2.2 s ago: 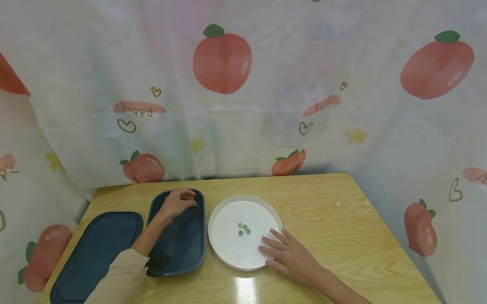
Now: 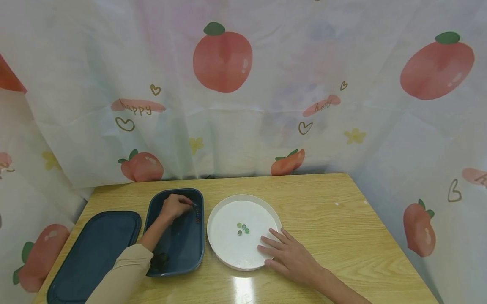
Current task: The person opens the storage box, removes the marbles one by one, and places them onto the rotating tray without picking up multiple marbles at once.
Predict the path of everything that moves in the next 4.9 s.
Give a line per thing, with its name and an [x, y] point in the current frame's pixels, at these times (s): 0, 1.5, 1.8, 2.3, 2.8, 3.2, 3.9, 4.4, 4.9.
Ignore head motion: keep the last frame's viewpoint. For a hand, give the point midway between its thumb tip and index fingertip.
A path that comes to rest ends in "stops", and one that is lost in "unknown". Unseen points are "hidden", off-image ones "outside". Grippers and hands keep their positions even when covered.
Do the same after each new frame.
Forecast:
dark glass marble: [192, 207] [227, 207] [233, 210] [239, 219] [240, 225] stops
left hand: [201, 206] [236, 206] [242, 210] [246, 219] [247, 226] stops

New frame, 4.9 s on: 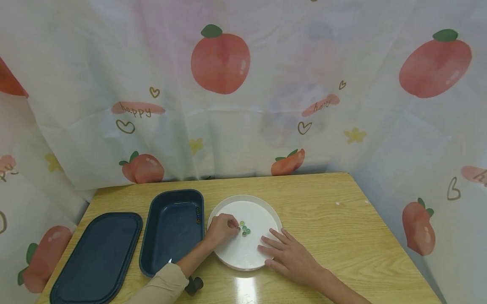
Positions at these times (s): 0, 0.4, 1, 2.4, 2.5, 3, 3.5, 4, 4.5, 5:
left hand: [247, 229] [246, 224] [239, 211] [206, 202] [206, 202] [205, 204] stops

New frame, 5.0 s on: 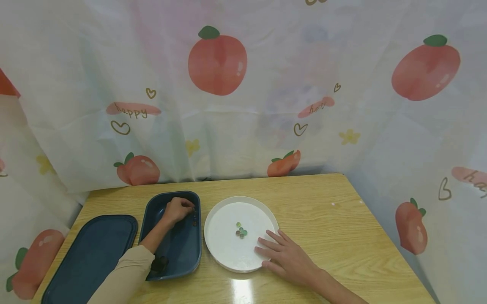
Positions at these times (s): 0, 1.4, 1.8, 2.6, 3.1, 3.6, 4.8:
pale green glass marble: [193, 209] [207, 200] [218, 206] [231, 216] [234, 222] [235, 225] [236, 227]
left hand: [202, 208] [215, 200] [227, 205] [240, 216] [242, 222] [243, 224] [244, 226]

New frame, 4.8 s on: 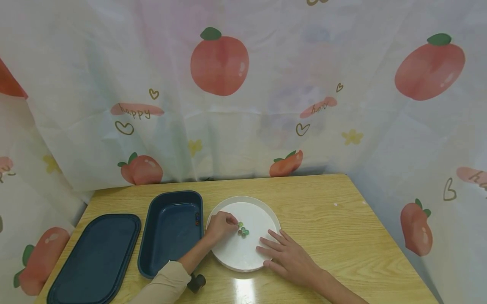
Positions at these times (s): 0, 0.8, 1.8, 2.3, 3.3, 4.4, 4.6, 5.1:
left hand: [246, 226] [245, 224] [221, 207] [208, 205] [206, 209] [207, 211] [207, 211] [204, 207]

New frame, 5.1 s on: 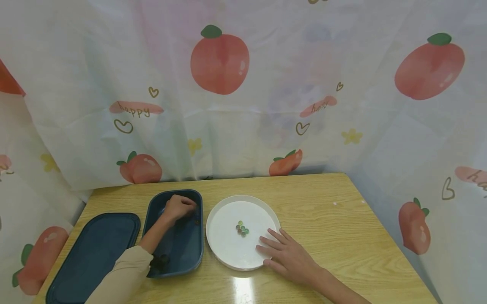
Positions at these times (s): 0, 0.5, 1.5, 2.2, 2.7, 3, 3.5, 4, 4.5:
brownish glass marble: [195, 207] [202, 202] [233, 212] [235, 218] stops
left hand: [204, 206] [210, 200] [242, 211] [244, 217] [244, 219] [244, 220] [245, 220] [244, 217] [237, 204]

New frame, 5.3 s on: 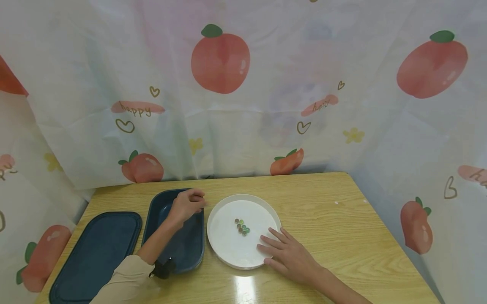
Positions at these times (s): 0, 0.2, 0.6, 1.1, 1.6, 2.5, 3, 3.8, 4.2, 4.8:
dark reddish glass marble: hidden hidden hidden hidden [197, 218] [198, 217] [198, 216] [197, 206] [205, 200] [226, 203]
left hand: [215, 198] [211, 199] [205, 202] [204, 208] [206, 210] [207, 213] [207, 215] [206, 205] [214, 198] [235, 200]

